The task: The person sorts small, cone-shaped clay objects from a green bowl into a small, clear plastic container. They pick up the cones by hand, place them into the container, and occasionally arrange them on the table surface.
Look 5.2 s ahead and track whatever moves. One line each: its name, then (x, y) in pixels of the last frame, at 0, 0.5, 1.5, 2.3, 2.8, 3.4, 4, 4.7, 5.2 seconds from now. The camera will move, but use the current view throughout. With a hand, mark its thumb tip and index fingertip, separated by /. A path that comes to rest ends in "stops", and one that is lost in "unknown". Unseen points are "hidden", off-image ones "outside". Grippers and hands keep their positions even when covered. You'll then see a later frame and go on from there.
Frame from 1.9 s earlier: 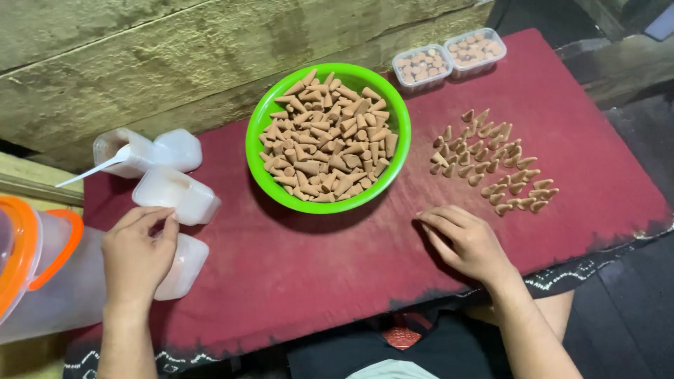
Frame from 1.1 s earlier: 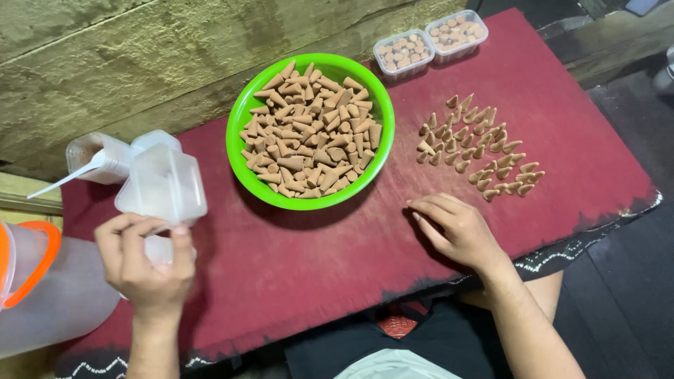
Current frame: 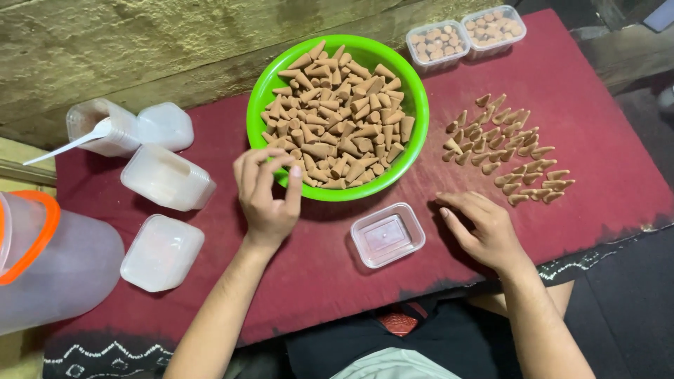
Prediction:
small clear plastic container: (388, 235) (367, 236) (307, 247) stops
brown clay cone: hidden hidden (362, 170) (387, 184) (382, 228) stops
brown clay cone: hidden hidden hidden hidden (398, 128) (406, 131) (397, 222) stops
left hand: (296, 165)/(293, 162) (273, 162)/(244, 133) (268, 156)/(253, 127) stops
right hand: (443, 209)/(433, 198) (391, 250)/(385, 247) (361, 173)/(347, 163) (379, 188)/(372, 175) (373, 228)/(375, 219) (400, 139)/(403, 121) (408, 216)/(390, 202) (405, 209)/(393, 195) (351, 162)/(350, 150)

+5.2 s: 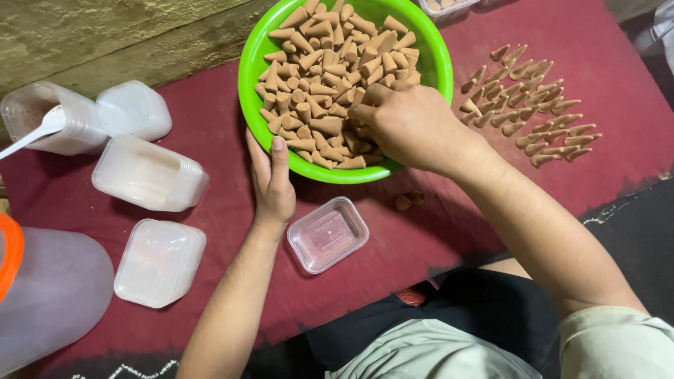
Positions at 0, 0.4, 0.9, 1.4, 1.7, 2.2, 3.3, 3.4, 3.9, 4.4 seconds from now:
brown clay cone: hidden (367, 134) (408, 120) (477, 150) (435, 172) (408, 186) stops
brown clay cone: hidden hidden hidden (489, 176) (476, 197) (454, 232) (439, 195) stops
left hand: (280, 134)/(259, 102) (282, 133)/(260, 101) (287, 132)/(262, 98) (288, 132)/(272, 104) (290, 130)/(273, 102) (290, 132)/(274, 104) (290, 134)/(276, 107) (287, 135)/(271, 107) stops
right hand: (367, 135)/(366, 120) (383, 141)/(378, 128) (411, 134)/(409, 99) (489, 153)/(474, 135) (437, 178)/(438, 163) (425, 187)/(416, 180) (446, 200)/(442, 195) (447, 198)/(441, 191) (388, 153)/(381, 137) (357, 130)/(348, 113)

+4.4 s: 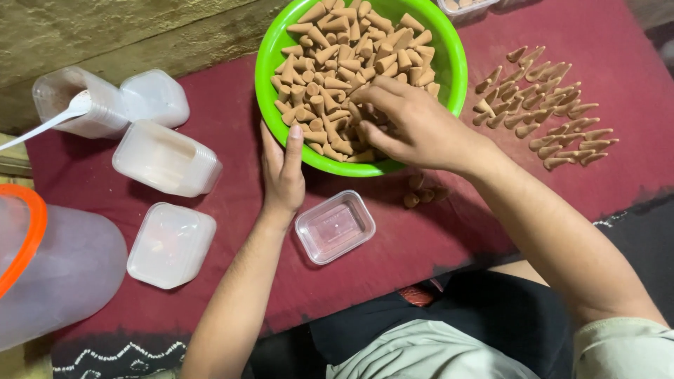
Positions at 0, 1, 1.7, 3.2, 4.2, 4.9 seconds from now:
brown clay cone: (356, 109) (432, 179) stops
brown clay cone: hidden hidden (399, 38) (437, 180) (446, 180) (446, 180)
left hand: (296, 125)/(278, 97) (295, 126)/(278, 95) (292, 129)/(278, 96) (295, 127)/(281, 96) (295, 128)/(280, 95) (273, 129)/(272, 94)
right hand: (364, 124)/(355, 107) (446, 184)/(439, 175) (395, 36)/(411, 38) (431, 187)/(424, 176) (429, 156)/(425, 142) (382, 57)/(367, 59)

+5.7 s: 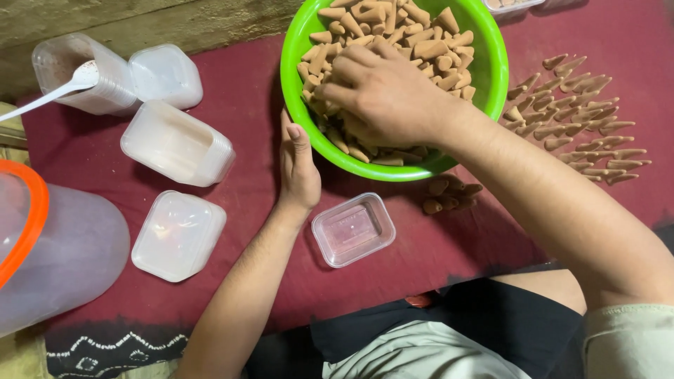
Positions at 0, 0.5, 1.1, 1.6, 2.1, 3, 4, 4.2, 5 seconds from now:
brown clay cone: hidden hidden (342, 102) (493, 172) (475, 178) stops
left hand: (290, 128)/(289, 94) (294, 126)/(298, 87) (298, 126)/(300, 87) (302, 126)/(291, 96) (297, 128)/(289, 95) (298, 129)/(292, 95) (395, 113)/(397, 93) (471, 126)/(478, 102) (409, 70)/(420, 60)
right hand: (350, 117)/(327, 95) (332, 128)/(321, 118) (350, 113)/(351, 103) (507, 181)/(511, 167) (497, 176)/(485, 172) (418, 81)/(418, 60) (509, 36)/(507, 30) (514, 33)/(508, 27) (508, 35)/(500, 25)

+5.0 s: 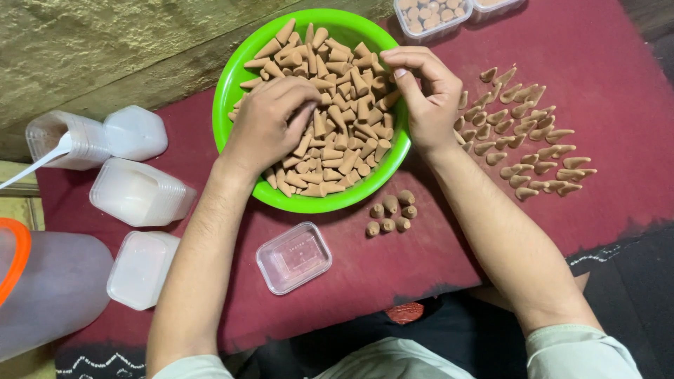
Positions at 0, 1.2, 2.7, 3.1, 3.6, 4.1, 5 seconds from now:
brown clay cone: hidden hidden hidden hidden hidden (298, 75) (326, 131)
left hand: (317, 107)/(323, 98) (304, 113)/(302, 107) (325, 112)/(324, 78) (327, 116)/(329, 72) (329, 117)/(331, 104) (292, 76)/(288, 60) (322, 141)/(315, 133)
right hand: (398, 67)/(386, 60) (397, 67)/(389, 61) (391, 74)/(381, 66) (390, 78)/(374, 74) (373, 86)/(366, 72) (348, 72)/(364, 65) (449, 184)/(447, 174)

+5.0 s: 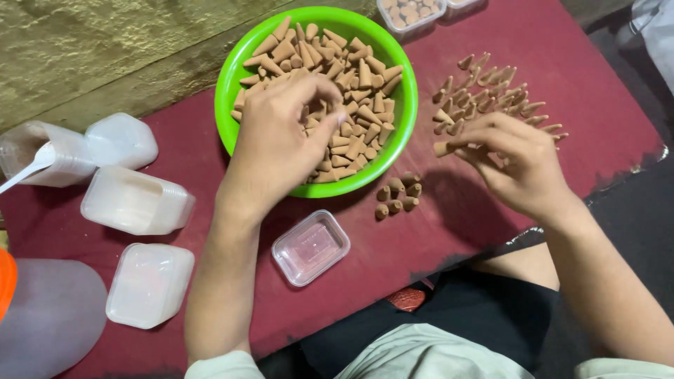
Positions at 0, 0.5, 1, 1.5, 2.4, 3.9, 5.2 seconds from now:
brown clay cone: (444, 148) (434, 187) (431, 182) (426, 185) (427, 188) (426, 193) (427, 193)
brown clay cone: (342, 109) hidden hidden hidden (366, 207) stops
left hand: (343, 116)/(339, 106) (359, 214)/(373, 211) (387, 201)/(389, 197) (346, 196)/(366, 174) (320, 129)/(315, 119) (336, 123)/(300, 77) (264, 107)/(271, 85)
right hand: (456, 150)/(454, 141) (439, 196)/(438, 183) (440, 193)/(443, 176) (434, 197)/(437, 175) (433, 192)/(440, 173) (430, 196)/(438, 181) (431, 194)/(438, 183)

